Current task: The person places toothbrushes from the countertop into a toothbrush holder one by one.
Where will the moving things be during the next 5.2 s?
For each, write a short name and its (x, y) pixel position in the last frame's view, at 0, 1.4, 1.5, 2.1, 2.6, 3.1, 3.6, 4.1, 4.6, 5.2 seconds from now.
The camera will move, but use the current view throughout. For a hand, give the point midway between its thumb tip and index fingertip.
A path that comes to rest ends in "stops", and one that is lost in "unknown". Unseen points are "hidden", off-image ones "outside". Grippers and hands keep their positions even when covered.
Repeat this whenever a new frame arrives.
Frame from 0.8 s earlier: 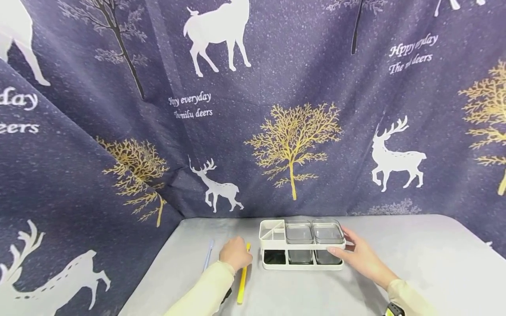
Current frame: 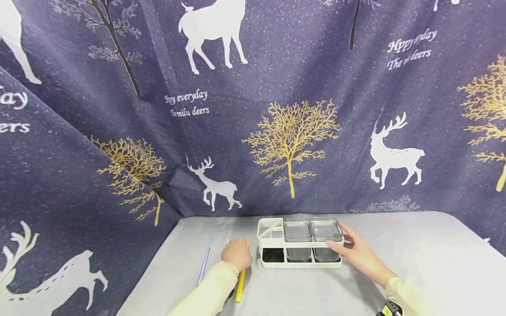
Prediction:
yellow toothbrush: (243, 271) (242, 260) (242, 258) (242, 248) (242, 240) (243, 230) (249, 215) (253, 205) (257, 206) (262, 210)
left hand: (245, 256) (244, 245) (244, 244) (243, 234) (242, 225) (242, 215) (242, 202) (245, 197) (250, 198) (255, 200)

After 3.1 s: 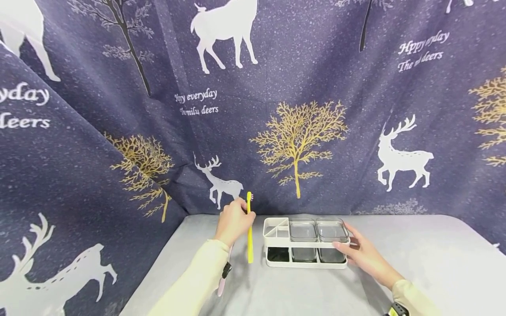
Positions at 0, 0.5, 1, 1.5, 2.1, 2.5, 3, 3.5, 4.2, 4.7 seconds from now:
yellow toothbrush: (250, 228) (255, 214) (260, 204) (264, 205) (269, 209) (273, 213) (275, 219) (277, 223) (279, 229) (280, 230)
left hand: (249, 213) (249, 201) (252, 196) (257, 197) (262, 200) (267, 204) (271, 212) (272, 217) (274, 221) (274, 222)

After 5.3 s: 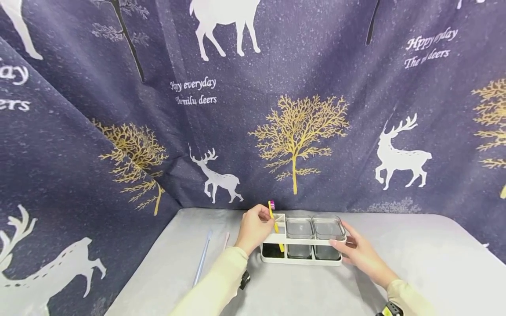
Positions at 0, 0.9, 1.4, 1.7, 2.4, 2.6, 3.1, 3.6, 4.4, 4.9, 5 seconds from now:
pink toothbrush: (226, 243) (226, 243) (226, 243) (226, 243) (220, 262) (220, 261) (221, 261) (220, 261) (224, 252) (231, 240) (231, 238)
left hand: (271, 219) (254, 208) (237, 215) (231, 224) (221, 249) (221, 250) (221, 248) (221, 249) (225, 241) (232, 227) (233, 225)

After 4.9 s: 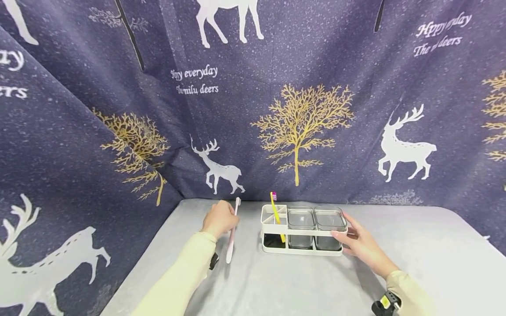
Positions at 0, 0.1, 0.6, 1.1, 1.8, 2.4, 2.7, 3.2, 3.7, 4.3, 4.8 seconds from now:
pink toothbrush: (233, 232) (234, 230) (239, 220) (241, 214) (245, 201) (250, 192) (253, 192) (262, 194) (267, 197) (271, 201) (273, 208)
left hand: (234, 219) (235, 217) (239, 207) (239, 201) (241, 189) (243, 183) (246, 183) (255, 186) (261, 190) (266, 193) (268, 199)

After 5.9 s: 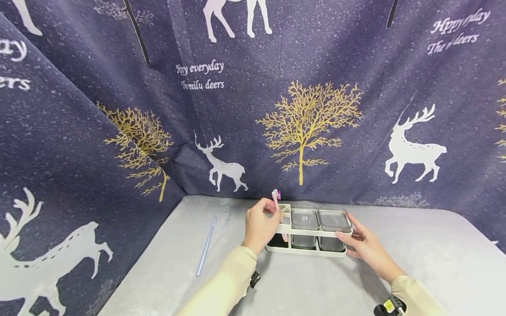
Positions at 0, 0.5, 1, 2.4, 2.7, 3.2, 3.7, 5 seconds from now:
left hand: (277, 209) (278, 213) (278, 214) (264, 207) (252, 204) (237, 205) (222, 212) (209, 234)

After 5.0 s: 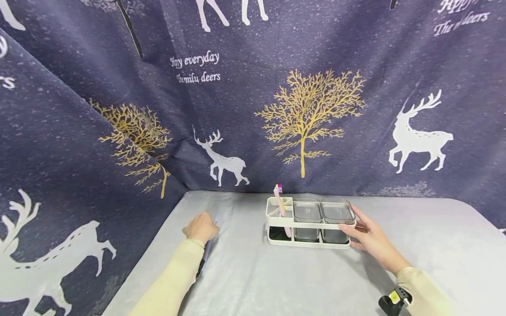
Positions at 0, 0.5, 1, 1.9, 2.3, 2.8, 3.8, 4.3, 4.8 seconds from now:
light blue toothbrush: (210, 241) (211, 242) (212, 242) (211, 242) (213, 241) (218, 239) (232, 222) (242, 209) (247, 199)
left hand: (211, 229) (209, 229) (209, 229) (208, 230) (209, 230) (211, 229) (225, 207) (234, 195) (236, 188)

